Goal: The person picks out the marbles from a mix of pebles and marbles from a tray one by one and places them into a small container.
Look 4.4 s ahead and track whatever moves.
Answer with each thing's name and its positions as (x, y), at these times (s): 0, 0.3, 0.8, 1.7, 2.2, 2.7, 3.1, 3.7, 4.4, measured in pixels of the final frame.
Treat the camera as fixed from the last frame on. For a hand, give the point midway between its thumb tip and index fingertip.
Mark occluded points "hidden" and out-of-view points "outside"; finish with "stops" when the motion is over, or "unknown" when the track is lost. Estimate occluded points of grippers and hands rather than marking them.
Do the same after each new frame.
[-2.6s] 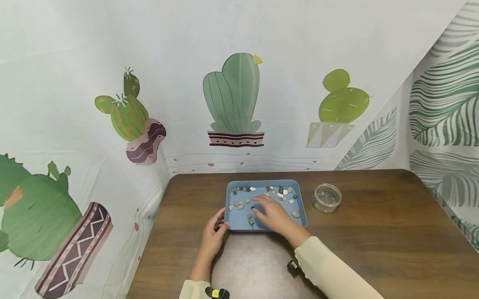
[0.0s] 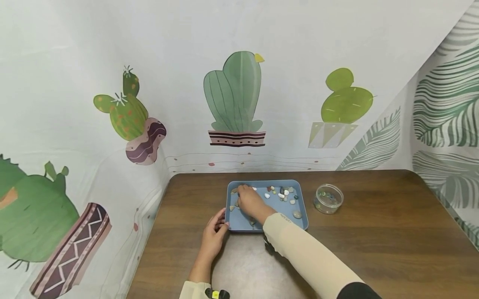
dark glass marble: hidden hidden hidden (243, 197) (253, 197) (272, 194) (291, 192) (318, 194) (326, 193)
right hand: (240, 195) (240, 197) (240, 197) (243, 198) (254, 198) (275, 194) (293, 192) (322, 193) (330, 194)

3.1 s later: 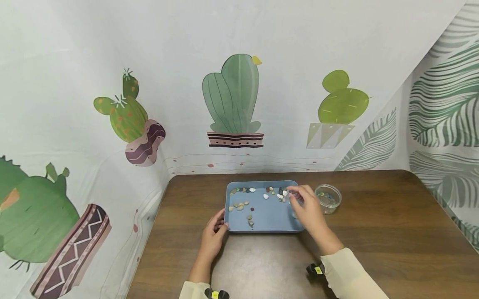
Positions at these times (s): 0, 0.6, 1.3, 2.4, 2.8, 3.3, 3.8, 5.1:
dark glass marble: (289, 193) (316, 194) (324, 194) hidden hidden hidden hidden hidden
right hand: (291, 192) (320, 193) (328, 194) (321, 192) (309, 194) (289, 197) (272, 199) (242, 195)

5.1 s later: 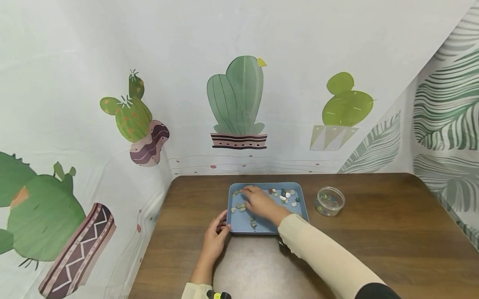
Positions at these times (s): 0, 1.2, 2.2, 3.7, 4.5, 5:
green glass marble: (240, 191) hidden (244, 186) (272, 189) (302, 189) (322, 193)
right hand: (244, 196) (243, 196) (245, 190) (272, 191) (302, 190) (325, 194)

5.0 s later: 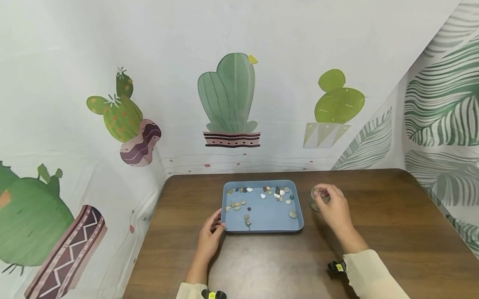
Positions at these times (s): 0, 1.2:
right hand: (319, 192) (330, 197)

